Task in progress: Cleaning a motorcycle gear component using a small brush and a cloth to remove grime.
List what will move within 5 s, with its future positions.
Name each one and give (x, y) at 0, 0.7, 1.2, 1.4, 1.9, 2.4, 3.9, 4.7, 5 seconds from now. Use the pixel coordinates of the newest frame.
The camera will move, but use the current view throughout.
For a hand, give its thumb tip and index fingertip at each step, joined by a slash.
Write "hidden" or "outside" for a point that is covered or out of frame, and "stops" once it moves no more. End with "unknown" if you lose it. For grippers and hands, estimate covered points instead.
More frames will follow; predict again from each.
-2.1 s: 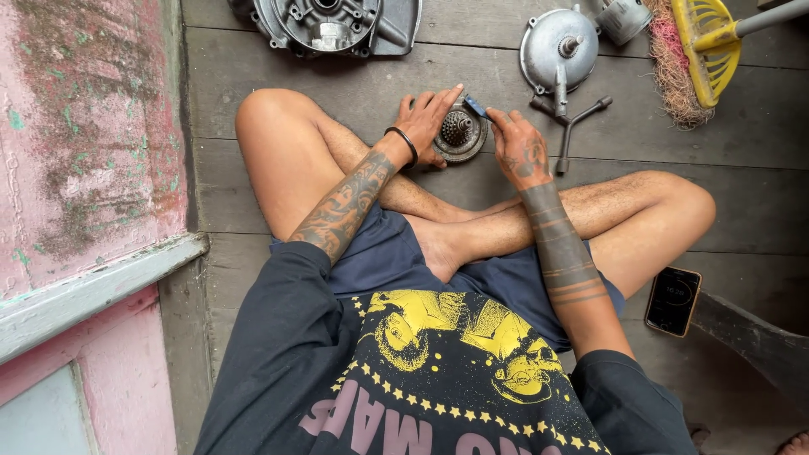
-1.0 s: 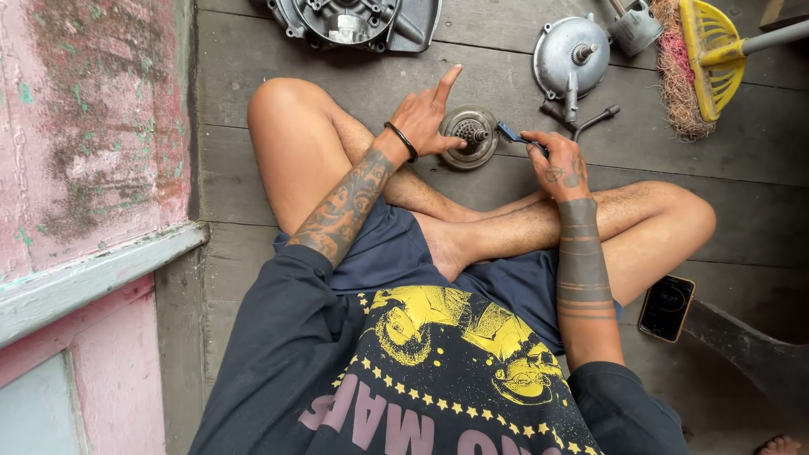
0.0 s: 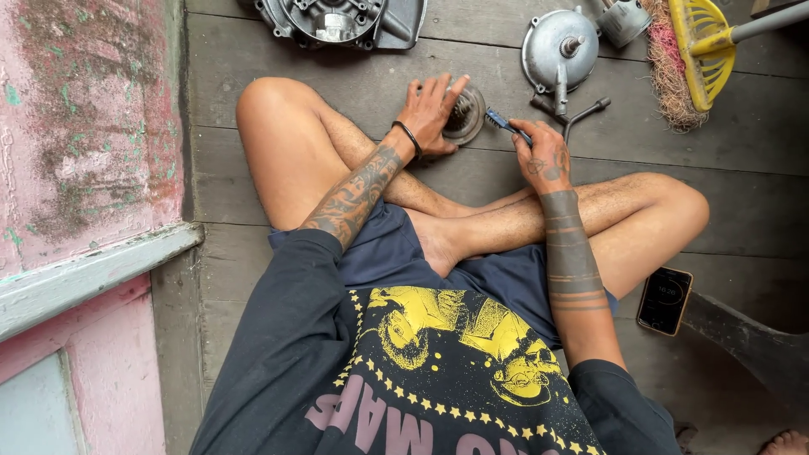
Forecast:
small blue brush: (508, 125) (502, 126) (499, 123) (500, 123) (500, 126) (499, 127) (477, 114) (480, 105) (488, 110)
left hand: (452, 150)/(466, 76) (450, 144)/(438, 63) (448, 150)/(448, 67) (446, 141)/(432, 75) (443, 139)/(440, 68) (430, 124)/(446, 67) (446, 147)/(442, 102) (460, 145)/(443, 96) (459, 146)/(442, 101)
right hand: (518, 137)/(513, 121) (511, 136)/(507, 121) (510, 136)/(505, 120) (510, 136)/(506, 120) (510, 137)/(506, 122) (510, 137)/(505, 122) (492, 134)/(482, 118) (493, 122)/(483, 107) (503, 116)/(490, 102)

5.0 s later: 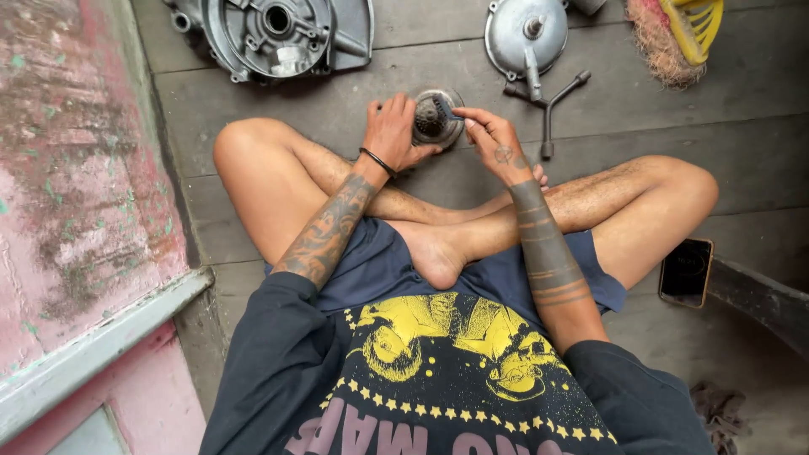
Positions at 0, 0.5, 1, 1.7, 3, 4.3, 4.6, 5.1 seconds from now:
left hand: (437, 153)/(411, 113) (428, 150)/(416, 96) (431, 152)/(411, 94) (431, 149)/(405, 112) (421, 132)/(412, 117) (424, 129)/(427, 89) stops
right hand: (473, 120)/(457, 108) (474, 125)/(458, 112) (468, 133)/(453, 118) (467, 128)/(454, 111) (475, 123)/(462, 104) (478, 126)/(471, 98) (475, 127)/(468, 108) (472, 130)/(464, 110)

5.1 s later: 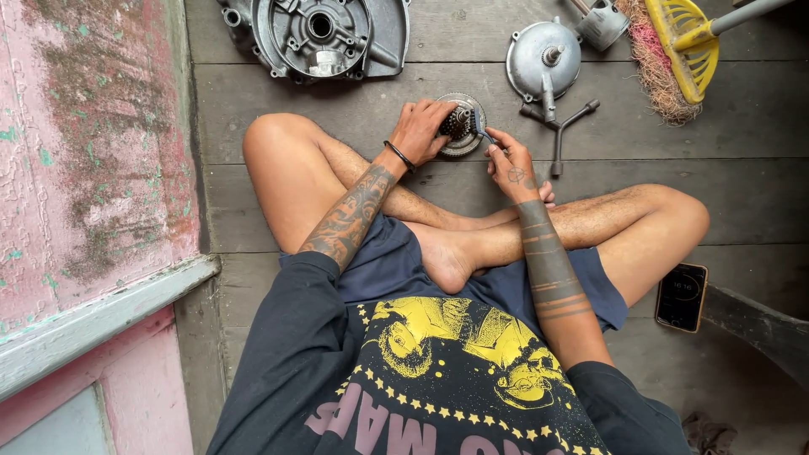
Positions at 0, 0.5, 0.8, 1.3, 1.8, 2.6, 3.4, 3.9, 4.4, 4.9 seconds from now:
left hand: (446, 141)/(455, 106) (447, 140)/(455, 104) (447, 140)/(455, 104) (447, 141)/(455, 103) (449, 143)/(455, 103) (443, 145)/(448, 109) (445, 140)/(447, 112) (442, 139)/(441, 115) (445, 144)/(440, 129) (442, 143)/(445, 115)

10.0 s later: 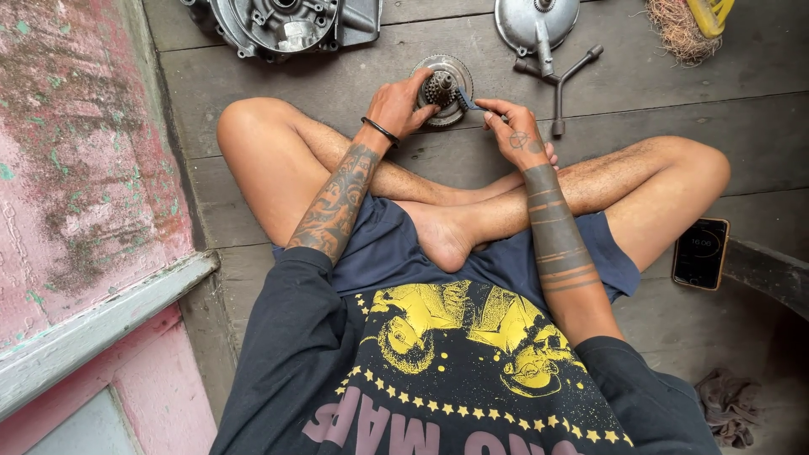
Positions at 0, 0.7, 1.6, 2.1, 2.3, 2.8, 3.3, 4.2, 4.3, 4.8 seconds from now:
left hand: (432, 108)/(430, 71) (433, 108)/(431, 72) (436, 109)/(430, 74) (437, 108)/(429, 74) (437, 109)/(429, 75) (440, 111)/(425, 80) (436, 112)/(422, 82) stops

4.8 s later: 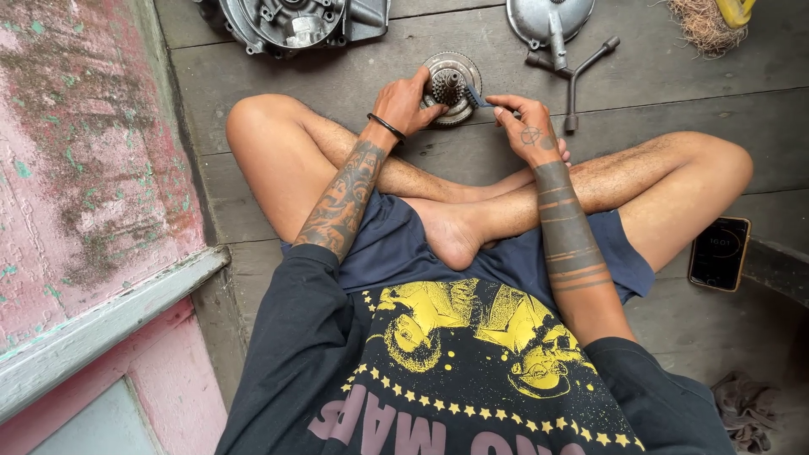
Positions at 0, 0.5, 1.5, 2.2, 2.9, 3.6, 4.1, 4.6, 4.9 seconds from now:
small blue brush: (480, 104) (479, 108) (480, 105) (482, 91) (547, 95) hidden hidden outside (558, 98)
left hand: (439, 107)/(426, 80) (440, 109)/(430, 74) (442, 109)/(427, 82) (436, 108)/(425, 85) (429, 86)/(423, 76) (425, 95)/(416, 74) (430, 99)/(422, 78) stops
right hand: (497, 113)/(487, 97) (497, 115)/(487, 100) (497, 115)/(486, 99) (493, 114)/(488, 85) (554, 103)/(551, 74) outside (484, 175)/(483, 170) (649, 0)/outside (567, 102)/(566, 97)

